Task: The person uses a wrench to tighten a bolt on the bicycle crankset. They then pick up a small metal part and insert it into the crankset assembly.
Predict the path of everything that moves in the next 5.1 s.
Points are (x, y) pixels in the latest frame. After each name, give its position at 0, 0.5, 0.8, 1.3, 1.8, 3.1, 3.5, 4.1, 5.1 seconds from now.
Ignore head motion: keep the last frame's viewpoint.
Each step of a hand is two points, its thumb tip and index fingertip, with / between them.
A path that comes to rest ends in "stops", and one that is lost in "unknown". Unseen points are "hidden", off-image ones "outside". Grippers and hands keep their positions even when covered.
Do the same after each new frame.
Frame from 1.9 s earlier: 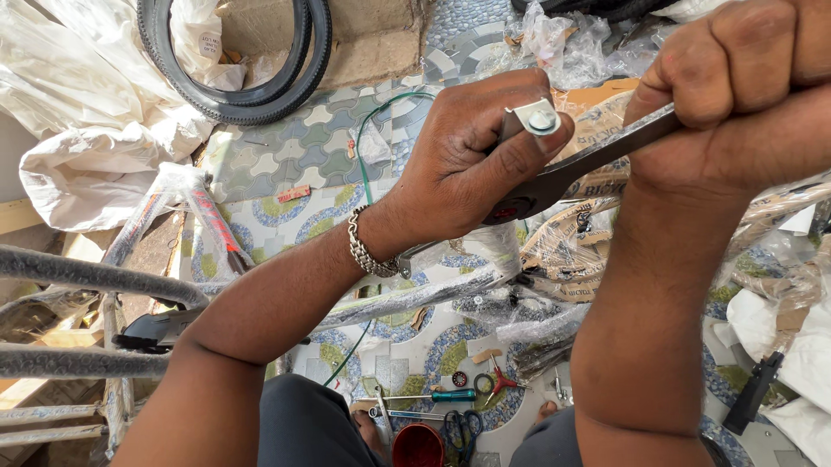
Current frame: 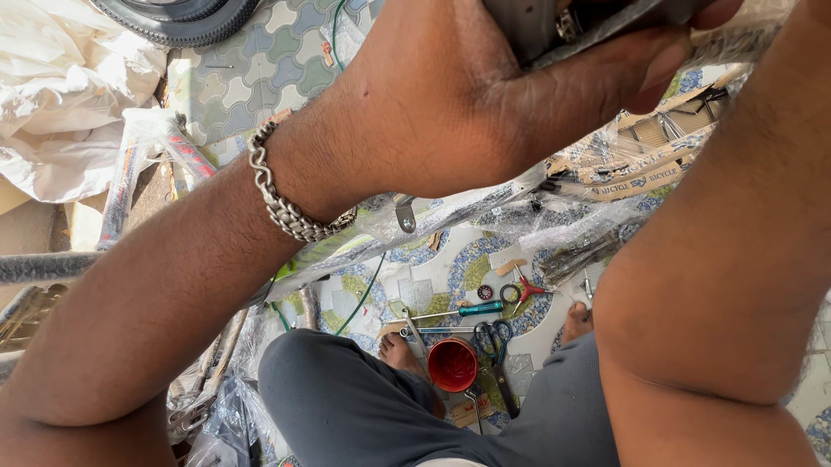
large flat steel wrench: hidden hidden hidden outside (738, 433) hidden hidden (597, 392) (597, 392)
left hand: (612, 65)/(642, 38) (595, 29)/outside (654, 54)/outside (494, 168)/(457, 62) (487, 151)/(399, 60) unknown

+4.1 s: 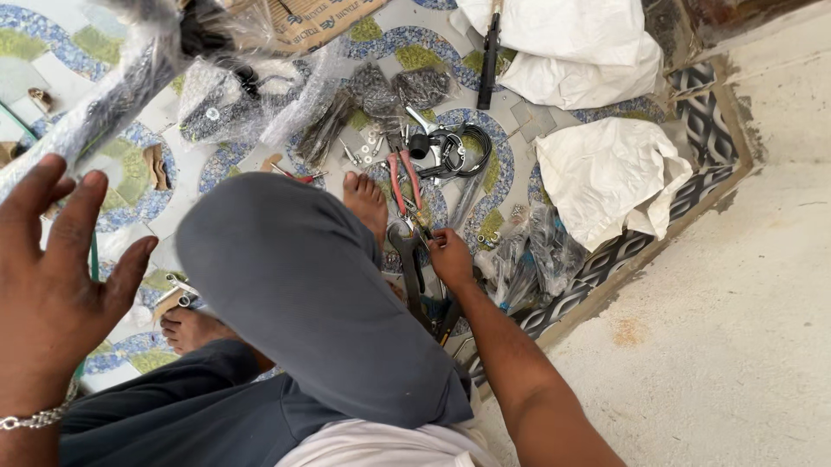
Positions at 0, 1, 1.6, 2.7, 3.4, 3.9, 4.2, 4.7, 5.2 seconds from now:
small clear plastic parts bag: (327, 126) (327, 126) (386, 140) (451, 145) (431, 163) (434, 151) (431, 153) (433, 154) (438, 157)
left hand: (145, 242)/(91, 176) (238, 224)/(219, 155) (296, 226)/(300, 185) (396, 164)/(390, 152) (372, 151)/(366, 143) (361, 147)/(358, 151) (373, 149)/(369, 155) (381, 155)/(372, 158) (385, 144)/(372, 153)
right hand: (431, 242)/(439, 235) (417, 228)/(435, 206) (367, 150)/(371, 155) (387, 190)/(391, 189) (391, 190)/(396, 196) (426, 163)/(418, 154) (392, 191)/(409, 191) (399, 200)/(407, 176) (419, 203)/(418, 196)

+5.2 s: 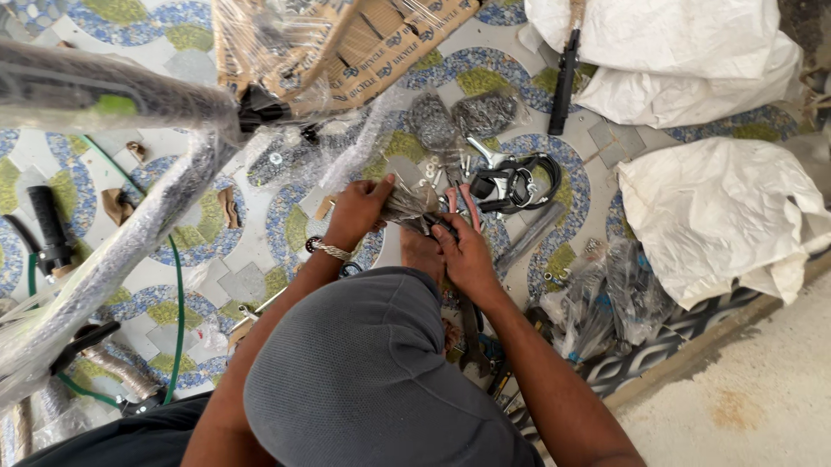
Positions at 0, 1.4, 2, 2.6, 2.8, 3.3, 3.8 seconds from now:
small clear plastic parts bag: (412, 205) (439, 193) outside hidden hidden hidden hidden
black metal axle spindle: hidden (387, 208) (361, 204) (370, 191) (343, 192) (150, 324) hidden
black metal axle spindle: hidden (400, 209) (371, 206) (436, 180) (452, 193) (443, 213) (443, 213)
left hand: (390, 176)/(382, 186) (411, 222)/(412, 219) (382, 222)/(396, 198) (385, 189)/(388, 162) (357, 197)/(322, 109) (185, 353)/(176, 310) unknown
right hand: (436, 229)/(437, 220) (451, 207)/(450, 207) outside (431, 197)/(435, 184) (460, 209)/(471, 193) (552, 113)/(585, 65) (299, 290)/(275, 233)

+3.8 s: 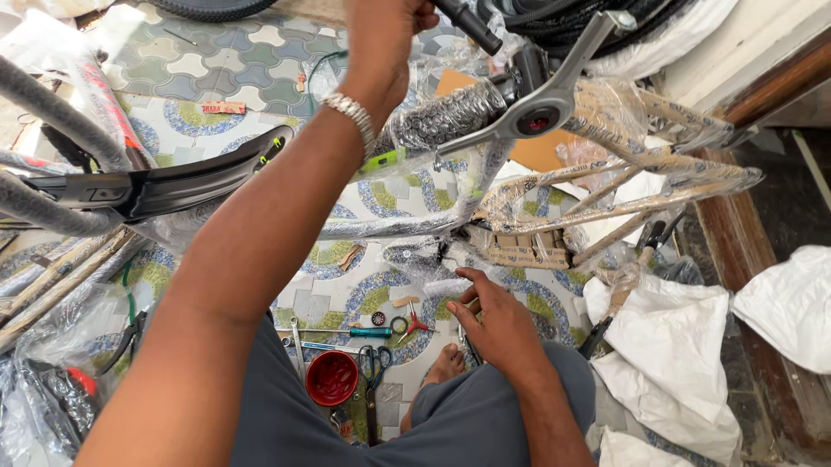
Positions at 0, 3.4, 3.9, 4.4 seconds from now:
right hand: (454, 306)/(462, 272) (463, 321)/(470, 298) (396, 350)/(403, 341) (396, 337)/(405, 340)

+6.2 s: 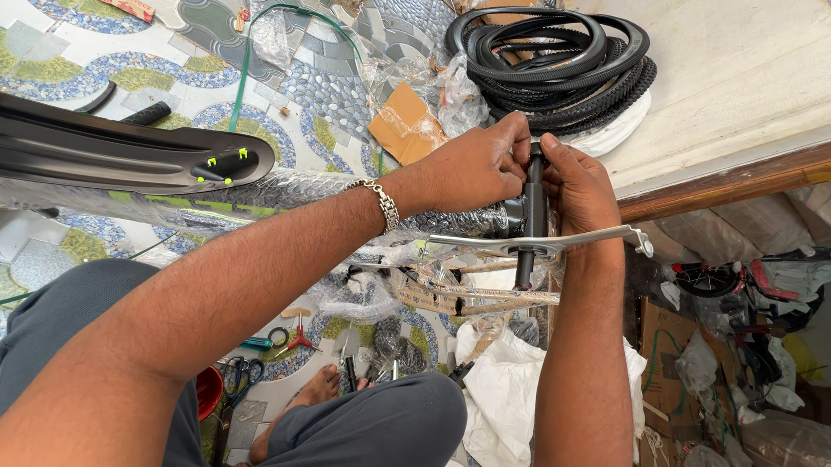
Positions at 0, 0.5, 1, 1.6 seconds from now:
left hand: (516, 186)/(515, 153) (514, 181)/(513, 149) (506, 168)/(509, 143) (508, 166)/(537, 117)
right hand: (550, 137)/(536, 154) (546, 146)/(543, 157) (541, 155)/(550, 170) (544, 151)/(550, 164)

